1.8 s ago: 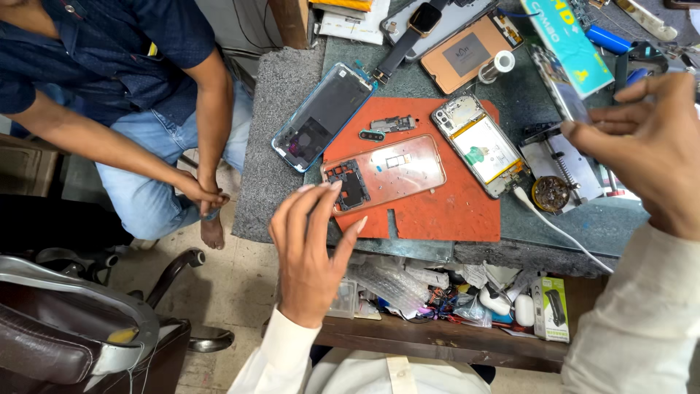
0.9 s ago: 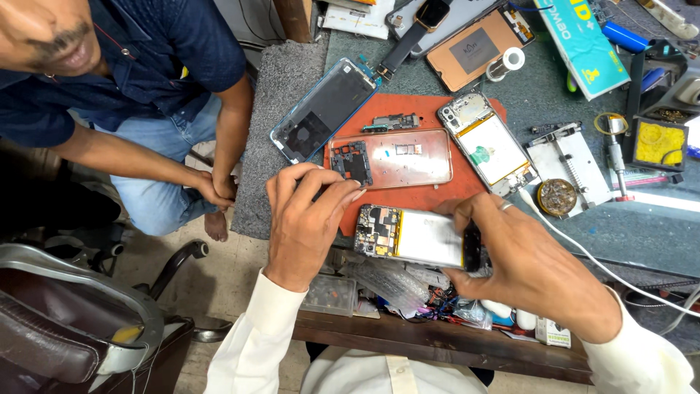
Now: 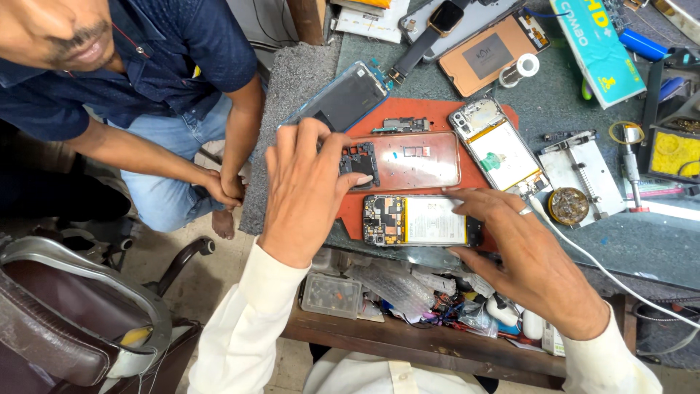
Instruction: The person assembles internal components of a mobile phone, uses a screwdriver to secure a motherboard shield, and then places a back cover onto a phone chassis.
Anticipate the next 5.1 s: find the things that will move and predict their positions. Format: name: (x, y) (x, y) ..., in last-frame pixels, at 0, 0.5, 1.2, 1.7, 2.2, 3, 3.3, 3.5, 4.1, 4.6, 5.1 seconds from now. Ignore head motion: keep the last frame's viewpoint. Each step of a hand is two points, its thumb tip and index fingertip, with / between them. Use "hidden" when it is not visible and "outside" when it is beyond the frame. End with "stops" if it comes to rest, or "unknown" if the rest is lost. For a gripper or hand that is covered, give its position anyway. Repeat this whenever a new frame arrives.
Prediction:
opened phone chassis with white battery and black frame: (422, 220) (420, 216) (416, 215) (415, 214) (411, 217) stops
black motherboard shield: (360, 165) (365, 168) (381, 233) (410, 211) (381, 218) stops
left hand: (360, 182)/(346, 140) (371, 172)/(357, 146) (374, 265)/(376, 255) (363, 250)/(356, 232) (368, 251)/(356, 222) (369, 252)/(363, 212) (360, 234)/(363, 211) (361, 234)/(364, 211) (367, 237)/(367, 214) stops
right hand: (454, 255)/(459, 208) (444, 249)/(465, 190) (398, 271)/(404, 222) (424, 244)/(439, 200) (396, 249)/(397, 204) (395, 245)/(389, 202) (394, 245)/(389, 202) stops

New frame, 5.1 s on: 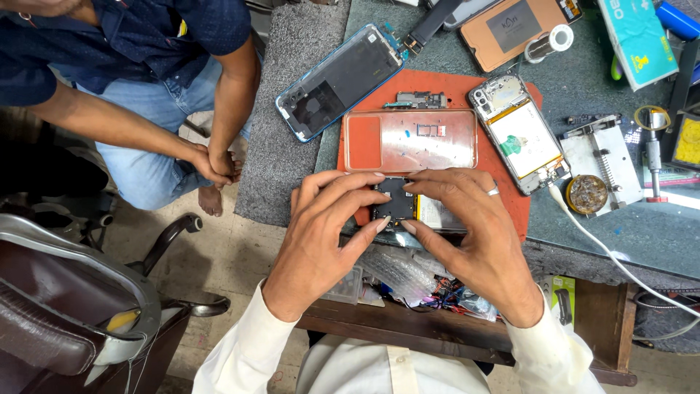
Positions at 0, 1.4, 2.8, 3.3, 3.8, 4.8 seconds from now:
left hand: (383, 229)/(382, 200) (380, 241)/(383, 194) (383, 243)/(381, 206) (382, 241)/(383, 209) (384, 244)/(386, 209) (400, 251)/(390, 197)
right hand: (408, 230)/(410, 187) (411, 231)/(405, 202) (413, 242)/(403, 198) (401, 248)/(393, 195) (401, 246)/(397, 197) (582, 206)/(571, 185)

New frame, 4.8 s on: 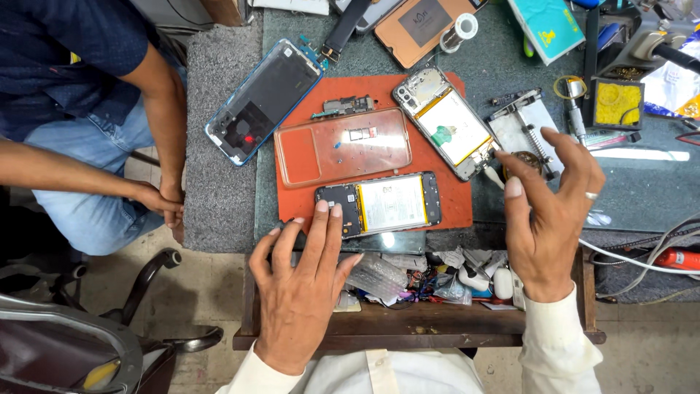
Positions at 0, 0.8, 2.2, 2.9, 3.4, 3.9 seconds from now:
precision screwdriver with red cap: (576, 121) (576, 121) (576, 121) (576, 121) (562, 129) hidden
right hand: (510, 185)/(498, 167) (485, 307)/(484, 311) (422, 294)/(422, 286) (594, 183)/(604, 169) (577, 157)/(589, 159) (565, 170)/(574, 165)

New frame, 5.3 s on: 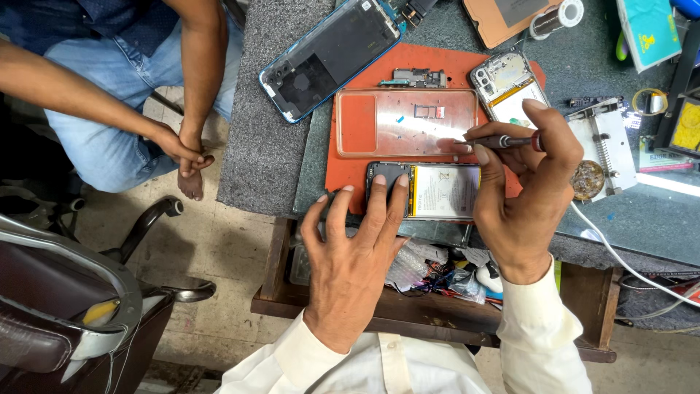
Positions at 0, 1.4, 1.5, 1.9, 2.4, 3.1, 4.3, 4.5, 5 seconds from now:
precision screwdriver with red cap: (498, 141) (468, 158) (469, 159) (449, 167) (424, 159) hidden (495, 143) (484, 169) (473, 178)
right hand: (485, 148)/(534, 116) (444, 163)/(504, 136) (444, 165)/(506, 135) (431, 166)/(470, 134) (425, 164)/(421, 130) (424, 166)/(422, 139) (477, 148)/(540, 107) (469, 173)/(528, 134) (456, 182)/(510, 142)

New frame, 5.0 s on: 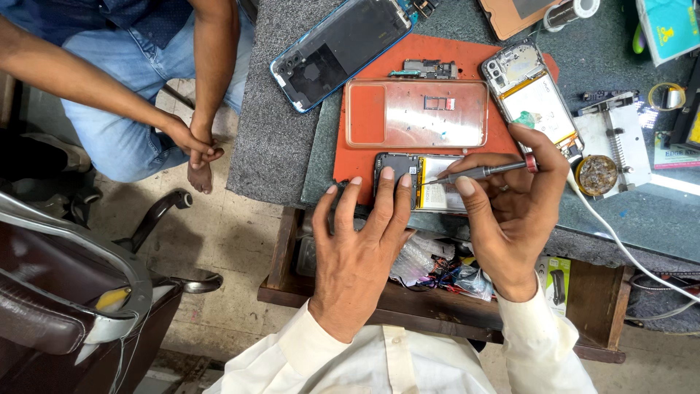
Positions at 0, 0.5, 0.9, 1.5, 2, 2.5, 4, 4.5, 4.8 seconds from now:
opened phone chassis with white battery and black frame: (434, 183) (434, 184) (433, 184) (435, 182) (440, 180) (440, 179) (449, 178) stops
precision screwdriver with red cap: (479, 173) (454, 186) (435, 189) (433, 187) (501, 118) (496, 115) (485, 192) stops
left hand: (412, 234)/(406, 183) (410, 232)/(404, 183) (409, 231)/(404, 182) (408, 230)/(403, 182) (406, 231)/(405, 181) (405, 229)/(404, 179) (398, 227)/(418, 197) stops
right hand: (462, 178)/(517, 138) (446, 192)/(473, 156) (436, 200)/(437, 159) (440, 195)/(434, 164) (486, 122)/(537, 86) (479, 122)/(536, 83) (465, 199)/(521, 162) (464, 199)/(520, 163) (464, 203)/(519, 168)

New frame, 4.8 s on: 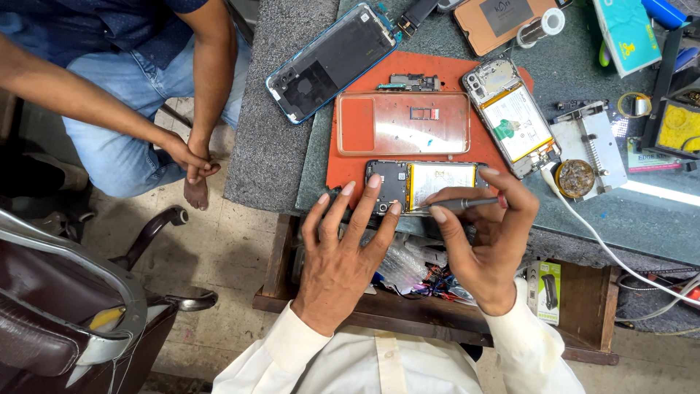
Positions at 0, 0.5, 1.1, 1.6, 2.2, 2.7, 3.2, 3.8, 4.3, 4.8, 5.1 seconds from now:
precision screwdriver with red cap: (457, 204) (424, 224) hidden hidden (472, 137) (468, 141) (435, 146) (434, 149) (409, 155) (384, 148) (386, 147)
left hand: (379, 236)/(398, 207) (383, 236)/(395, 205) (393, 239)/(395, 204) (402, 243)/(396, 204) (397, 221)/(374, 168) (396, 219)/(367, 160) (395, 218)/(367, 169) stops
right hand: (440, 212)/(486, 177) (421, 244)/(404, 217) (415, 227)/(413, 193) (421, 219)/(413, 191) (457, 146)/(498, 118) (446, 147)/(494, 120) (417, 154)/(460, 127) (414, 152)/(455, 128) (390, 159)/(406, 129) (394, 156)/(381, 129) (392, 153)/(388, 129)

